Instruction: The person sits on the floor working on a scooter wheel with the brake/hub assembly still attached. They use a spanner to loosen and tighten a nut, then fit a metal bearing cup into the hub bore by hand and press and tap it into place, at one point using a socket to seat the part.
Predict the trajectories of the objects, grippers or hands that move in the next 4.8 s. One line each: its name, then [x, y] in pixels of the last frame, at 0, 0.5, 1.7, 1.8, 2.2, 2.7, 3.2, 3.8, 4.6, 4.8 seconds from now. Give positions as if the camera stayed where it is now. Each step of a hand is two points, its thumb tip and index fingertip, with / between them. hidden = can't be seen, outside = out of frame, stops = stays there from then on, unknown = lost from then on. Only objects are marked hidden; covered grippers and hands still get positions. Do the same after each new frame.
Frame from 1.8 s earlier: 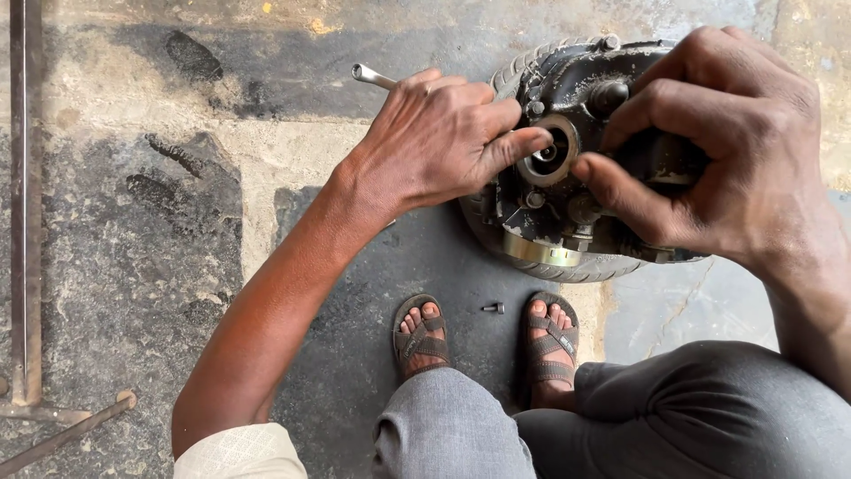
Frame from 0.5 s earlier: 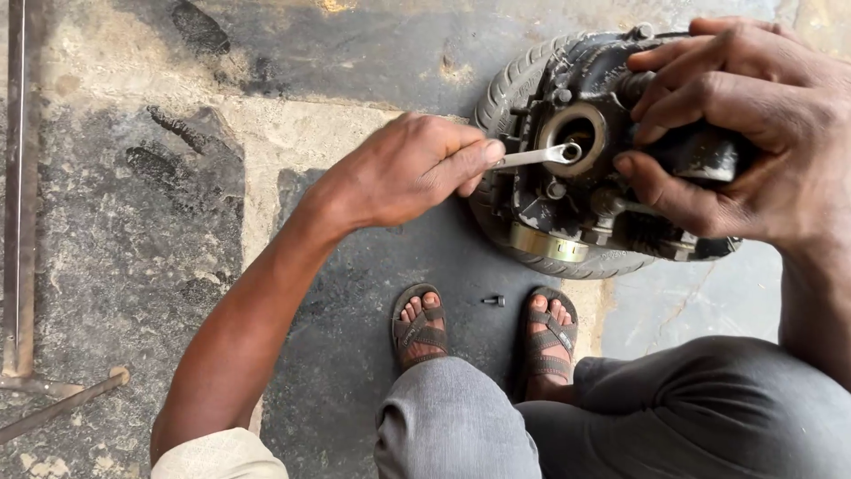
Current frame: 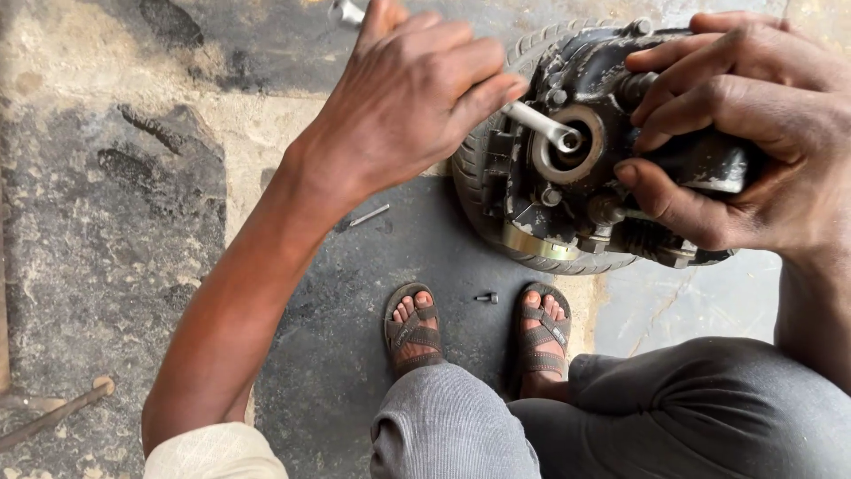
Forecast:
steel double-ended ring spanner: [459, 79] [485, 162] [526, 168] [472, 157] [399, 239] [417, 261] stops
small metal socket tool: [487, 297] [487, 297] [487, 297] [487, 297] [487, 297] [487, 297] [451, 204] [551, 142] [446, 127] hidden
left hand: [511, 95]/[478, 100] [500, 147]/[479, 171] [506, 165]/[527, 156] [474, 166]/[487, 154] [446, 247]/[441, 235] [484, 304]/[493, 266] [453, 221]/[444, 189] [578, 163]/[556, 125] [492, 112]/[498, 100] [574, 155]/[560, 132]
right hand: [625, 179]/[652, 144] [626, 181]/[654, 141] [621, 180]/[651, 140] [623, 185]/[654, 146] [646, 172]/[670, 122] [646, 224]/[656, 204] [639, 185]/[668, 134] [627, 191]/[656, 144] [627, 187]/[656, 133] [629, 192]/[655, 139]

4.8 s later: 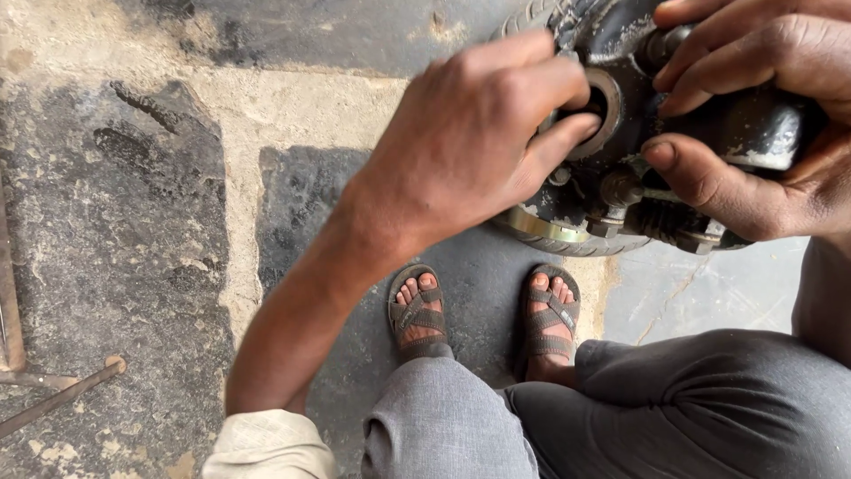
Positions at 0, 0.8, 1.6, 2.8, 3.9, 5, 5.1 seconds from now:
black metal hub assembly on scooter wheel: [641, 126] [663, 129] [709, 120] [645, 141] [708, 116] [681, 110] [681, 111]
left hand: [586, 125]/[572, 99] [572, 130]/[587, 103] [569, 131]/[577, 117] [539, 145]/[537, 137] [514, 155]/[540, 127] [579, 123]/[619, 70] [583, 132]/[619, 77]
right hand: [647, 165]/[678, 104] [633, 154]/[678, 112] [715, 200]/[788, 21] [622, 225]/[721, 191] [700, 213]/[634, 42] [650, 53]/[564, 75] [650, 47]/[571, 78]

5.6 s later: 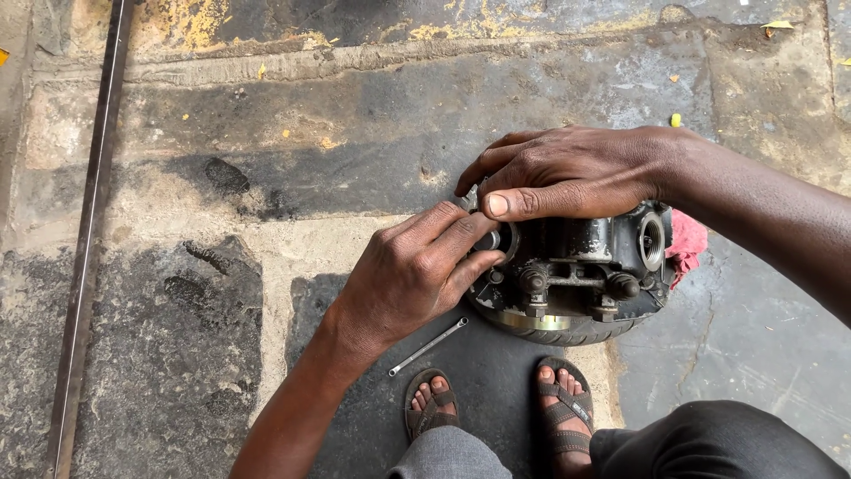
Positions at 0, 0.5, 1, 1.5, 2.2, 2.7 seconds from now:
small metal socket tool: [488, 241] [421, 241] hidden hidden hidden hidden
black metal hub assembly on scooter wheel: [565, 243] [570, 245] [578, 247] [580, 249] [588, 248] [567, 248]
left hand: [496, 264]/[490, 221] [462, 236]/[460, 229] [492, 252]/[488, 239] [486, 256]/[488, 240] [488, 255]/[488, 241] [478, 253]/[476, 245]
right hand: [498, 218]/[478, 218] [519, 210]/[470, 194] [529, 215]/[453, 115] [517, 216]/[454, 123] [525, 207]/[454, 128] [471, 177]/[476, 176]

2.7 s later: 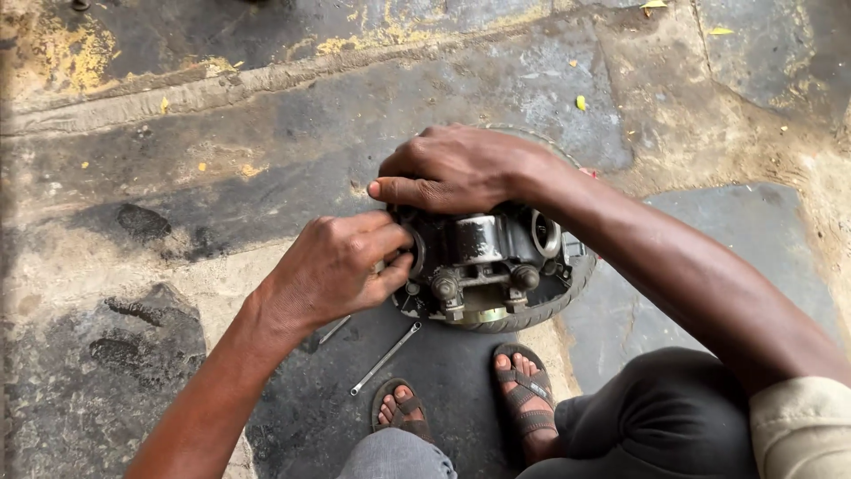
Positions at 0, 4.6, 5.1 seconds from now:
black metal hub assembly on scooter wheel: [481, 239] [543, 253] [543, 253]
left hand: [401, 259]/[398, 252] [454, 268]/[455, 250] [461, 259]/[460, 247]

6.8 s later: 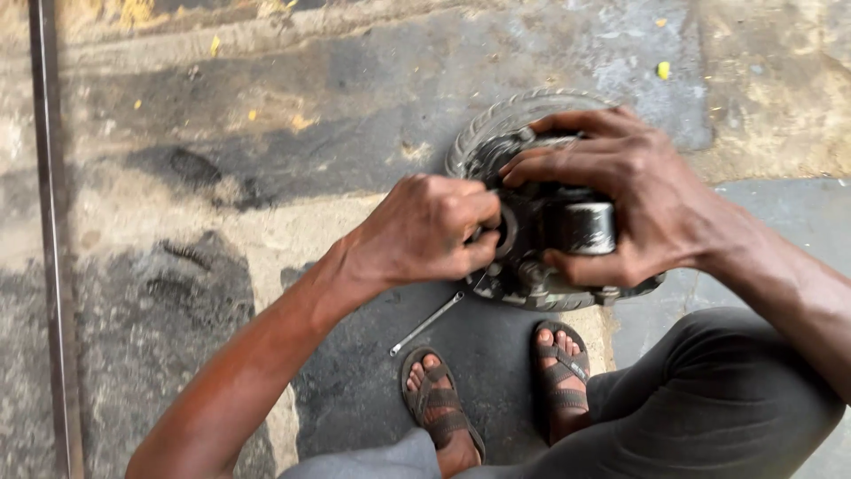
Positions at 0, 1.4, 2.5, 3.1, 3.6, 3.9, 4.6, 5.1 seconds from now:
small metal socket tool: hidden hidden hidden [475, 222] [473, 216] [411, 215] [458, 223] [461, 224]
black metal hub assembly on scooter wheel: [565, 224] [553, 216] [558, 218] [554, 214] [552, 215] [539, 212] [535, 222] [539, 223]
left hand: [486, 229]/[477, 231] [490, 228]/[476, 216] [485, 221]/[479, 216] [488, 220]/[480, 217] [481, 220]/[475, 212] [417, 232]/[437, 209] [470, 238]/[467, 209] [479, 248]/[468, 205]
right hand: [563, 255]/[518, 169] [563, 243]/[515, 165] [564, 245]/[514, 171] [564, 242]/[518, 168] [560, 240]/[517, 168] [555, 241]/[496, 161] [540, 270]/[460, 191] [537, 271]/[454, 190]

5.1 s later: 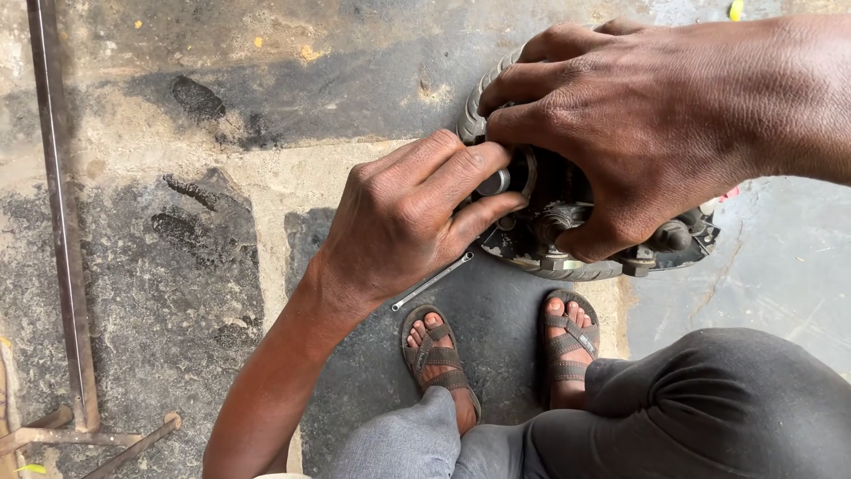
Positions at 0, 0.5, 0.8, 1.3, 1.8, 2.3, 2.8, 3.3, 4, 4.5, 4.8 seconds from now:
steel double-ended ring spanner: [432, 281] [432, 281] [432, 281] [432, 281] [432, 281] [432, 281] [432, 281] [432, 281] [432, 281] [432, 281] [415, 289]
small metal socket tool: [495, 181] [497, 180] [406, 168] [453, 176] [490, 183] [488, 179] [485, 176] [486, 175] [429, 248] [407, 276] [414, 303]
black metal hub assembly on scooter wheel: [592, 184] [591, 186] [573, 176] [589, 175] [604, 174] [602, 170] [602, 171] [598, 172] [581, 173] [542, 205] [511, 217]
left hand: [514, 210]/[506, 157] [520, 210]/[502, 162] [439, 135]/[435, 142] [505, 182]/[498, 171] [509, 179]/[507, 171] [501, 180]/[497, 169] [501, 176]/[491, 173] [503, 176]/[496, 168] [504, 177]/[492, 167] [414, 281]/[419, 263] [424, 305]/[425, 292]
right hand: [578, 239]/[485, 138] [575, 239]/[487, 143] [565, 243]/[495, 67] [569, 220]/[567, 108] [581, 219]/[579, 108] [576, 211]/[568, 103] [582, 209]/[567, 101] [581, 211]/[570, 104] [577, 216]/[566, 104] [517, 190]/[519, 162] [508, 152]/[538, 162]

